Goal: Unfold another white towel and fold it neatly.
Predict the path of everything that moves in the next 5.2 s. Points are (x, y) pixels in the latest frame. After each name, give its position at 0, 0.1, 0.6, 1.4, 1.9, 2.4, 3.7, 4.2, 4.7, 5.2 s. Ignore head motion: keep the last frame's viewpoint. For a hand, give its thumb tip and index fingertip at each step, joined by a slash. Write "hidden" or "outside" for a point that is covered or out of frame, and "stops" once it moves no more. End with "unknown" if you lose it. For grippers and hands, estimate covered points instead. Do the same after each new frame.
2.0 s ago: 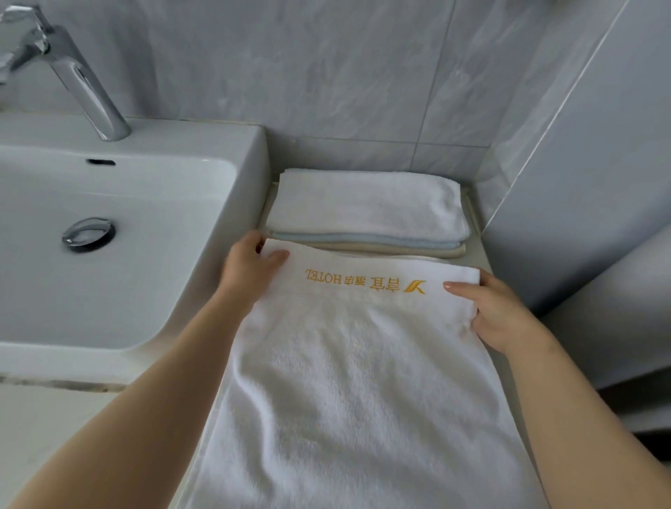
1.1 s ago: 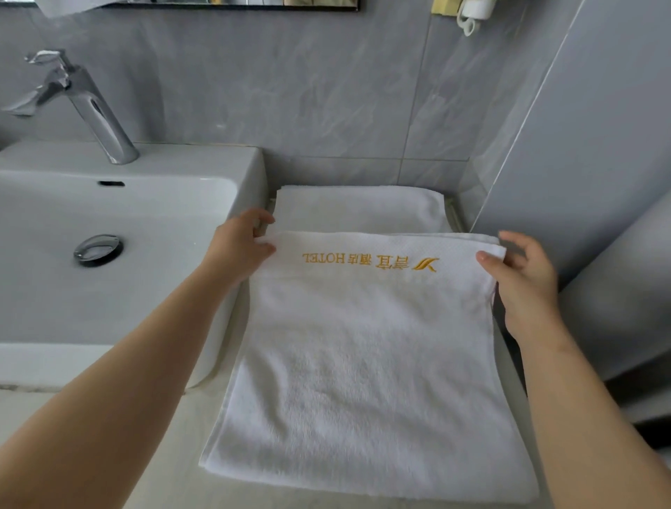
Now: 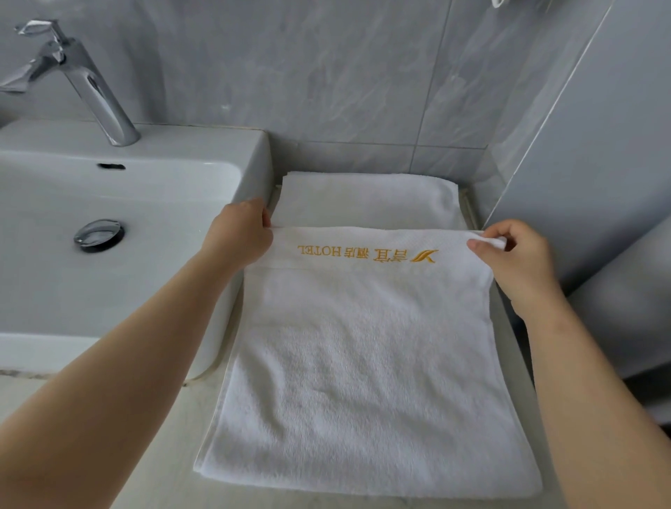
white towel with gold hotel logo: (369, 352) (370, 350) (374, 326) (367, 331) (366, 349) (364, 362) (361, 386) (355, 423) (356, 443) (366, 423)
left hand: (252, 225)/(264, 223) (252, 226)/(259, 217) (268, 221)/(275, 203) (328, 357)/(311, 316) (309, 419)/(301, 351) (313, 503)/(301, 377) (203, 455)/(232, 426) (195, 461)/(191, 465) (210, 411)/(199, 431) (221, 353)/(209, 381)
right hand: (469, 241)/(482, 241) (467, 238)/(486, 235) (475, 228)/(477, 210) (415, 377)/(435, 338) (422, 452)/(442, 379) outside/(436, 400) (508, 493)/(500, 458) (499, 479)/(508, 496) (511, 456)/(511, 462) (527, 389)/(524, 404)

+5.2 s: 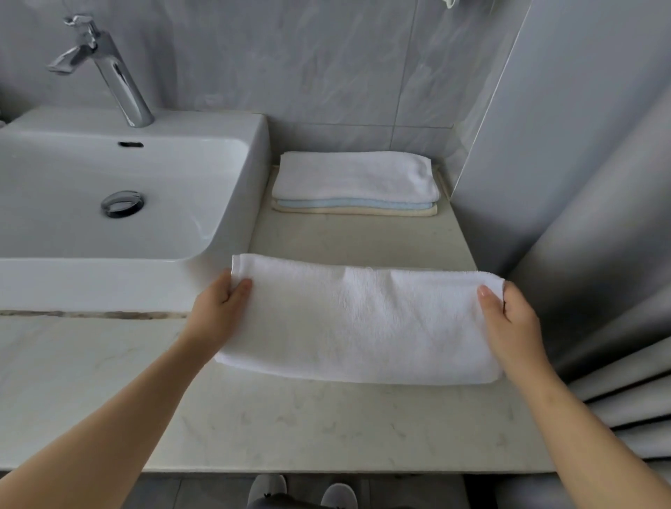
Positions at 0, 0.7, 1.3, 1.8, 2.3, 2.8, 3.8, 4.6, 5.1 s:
white towel with gold hotel logo: (363, 323) (363, 306) (362, 304) (366, 292) (366, 289) (365, 291) (361, 291) (354, 297) (360, 297)
left hand: (244, 280)/(235, 300) (261, 266)/(258, 272) (264, 257)/(253, 258) (263, 233)/(256, 236) (262, 236)/(256, 239) (270, 246)/(272, 229) (329, 243)/(333, 214) (302, 271)/(288, 244) (307, 289)/(300, 258)
right hand: (481, 287)/(480, 302) (461, 258)/(459, 273) (447, 267)/(445, 272) (460, 248)/(453, 256) (452, 242)/(448, 245) (444, 248)/(445, 255) (411, 242)/(415, 220) (408, 269)/(427, 245) (394, 295)/(411, 270)

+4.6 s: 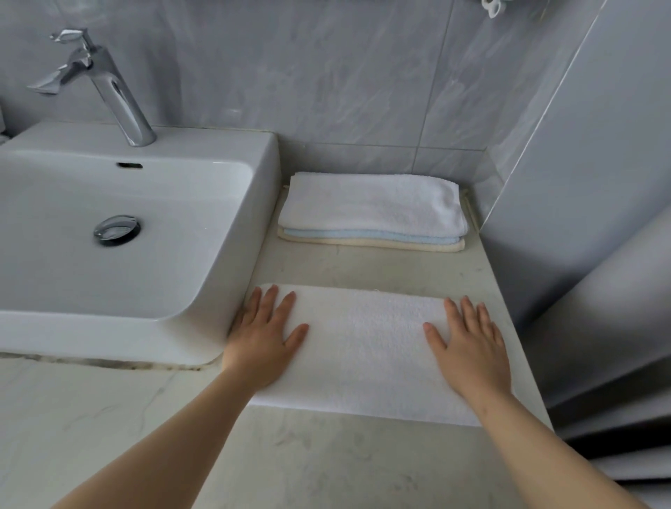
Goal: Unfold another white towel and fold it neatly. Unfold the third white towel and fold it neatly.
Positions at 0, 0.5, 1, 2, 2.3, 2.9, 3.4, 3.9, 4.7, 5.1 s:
white towel with gold hotel logo: (365, 354) (370, 355) (371, 349) (371, 344) (372, 330) (376, 206) (372, 209) (371, 210) (370, 186) (370, 186)
left hand: (304, 325)/(292, 284) (308, 350)/(304, 303) (294, 333)/(283, 304) (287, 324)/(271, 305) (291, 296)/(279, 276) (306, 171)/(294, 161) (306, 175)/(296, 166) (296, 196)/(296, 187) (312, 324)/(311, 290) (225, 431)/(216, 386)
right hand: (430, 322)/(452, 292) (412, 360)/(433, 323) (449, 352)/(470, 323) (446, 372)/(464, 352) (453, 341)/(466, 324) (448, 187)/(456, 174) (437, 185)/(442, 176) (431, 203)/(449, 192) (353, 340)/(366, 305) (257, 437)/(271, 383)

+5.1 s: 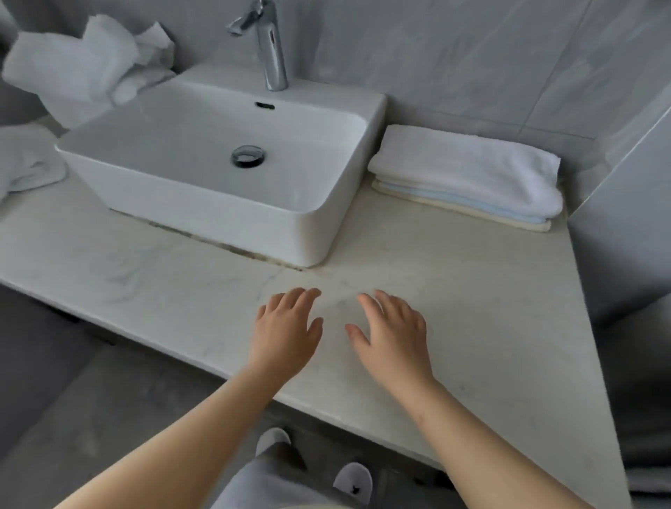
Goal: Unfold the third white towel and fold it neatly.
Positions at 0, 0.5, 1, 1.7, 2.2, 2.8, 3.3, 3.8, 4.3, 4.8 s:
white towel with textured border: (25, 157) (25, 157) (25, 157) (25, 157) (25, 157) (9, 181) (16, 197) (35, 221) (36, 250) (65, 262)
left hand: (321, 310)/(317, 280) (144, 332)/(140, 307) outside outside outside outside outside outside outside (6, 204)/(21, 207)
right hand: (347, 318)/(359, 287) (167, 324)/(182, 294) (4, 321)/(24, 294) outside/(11, 252) outside outside/(1, 206) (10, 196)/(18, 200) (41, 214)/(58, 224) (34, 236)/(53, 207) (82, 241)/(81, 248)

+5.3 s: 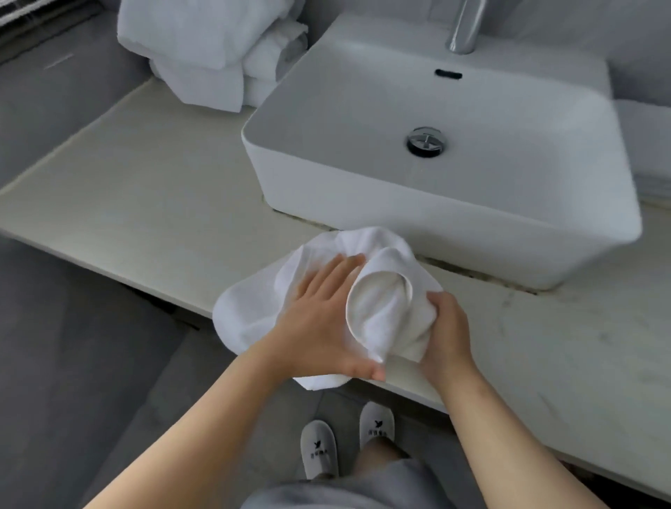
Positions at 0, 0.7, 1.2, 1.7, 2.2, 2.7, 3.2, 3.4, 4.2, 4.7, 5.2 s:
white towel with textured border: (335, 299) (584, 385) outside outside outside outside outside outside outside outside outside
left hand: (389, 384)/(377, 255) (635, 357)/(598, 324) outside outside outside (637, 267)/(638, 272) outside/(662, 270) outside outside outside outside
right hand: (421, 295)/(406, 290) outside/(655, 349) outside outside outside outside outside outside outside outside outside

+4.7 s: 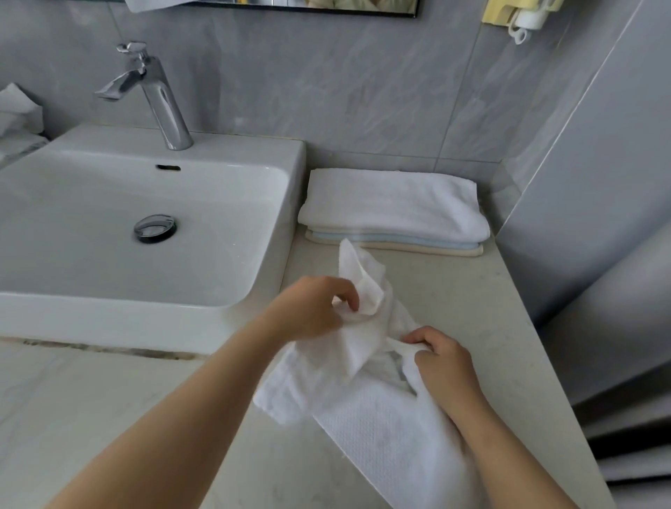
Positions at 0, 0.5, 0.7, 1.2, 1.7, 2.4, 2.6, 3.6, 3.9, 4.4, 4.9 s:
white towel with textured border: (375, 378) (377, 371) (375, 375) (395, 361) (383, 359) (398, 352) (394, 358) (394, 361) (412, 307) (405, 322) (416, 332)
left hand: (332, 310)/(360, 306) (353, 271)/(358, 260) (379, 333)/(365, 320) (346, 330)/(355, 302) (344, 320)/(358, 316) (363, 321)/(356, 286) (347, 311)/(347, 318) (330, 282)/(330, 275) (325, 211)/(325, 186) (358, 305)/(347, 274) (353, 304)/(354, 303)
right hand: (422, 357)/(400, 346) (424, 356)/(408, 358) (413, 355)/(405, 356) (468, 374)/(456, 378) (405, 324)/(403, 337) (445, 335)/(430, 321) (424, 332)/(422, 355) (433, 307)/(436, 305) (456, 240)/(462, 221) (418, 318)/(423, 301) (402, 346)/(412, 315)

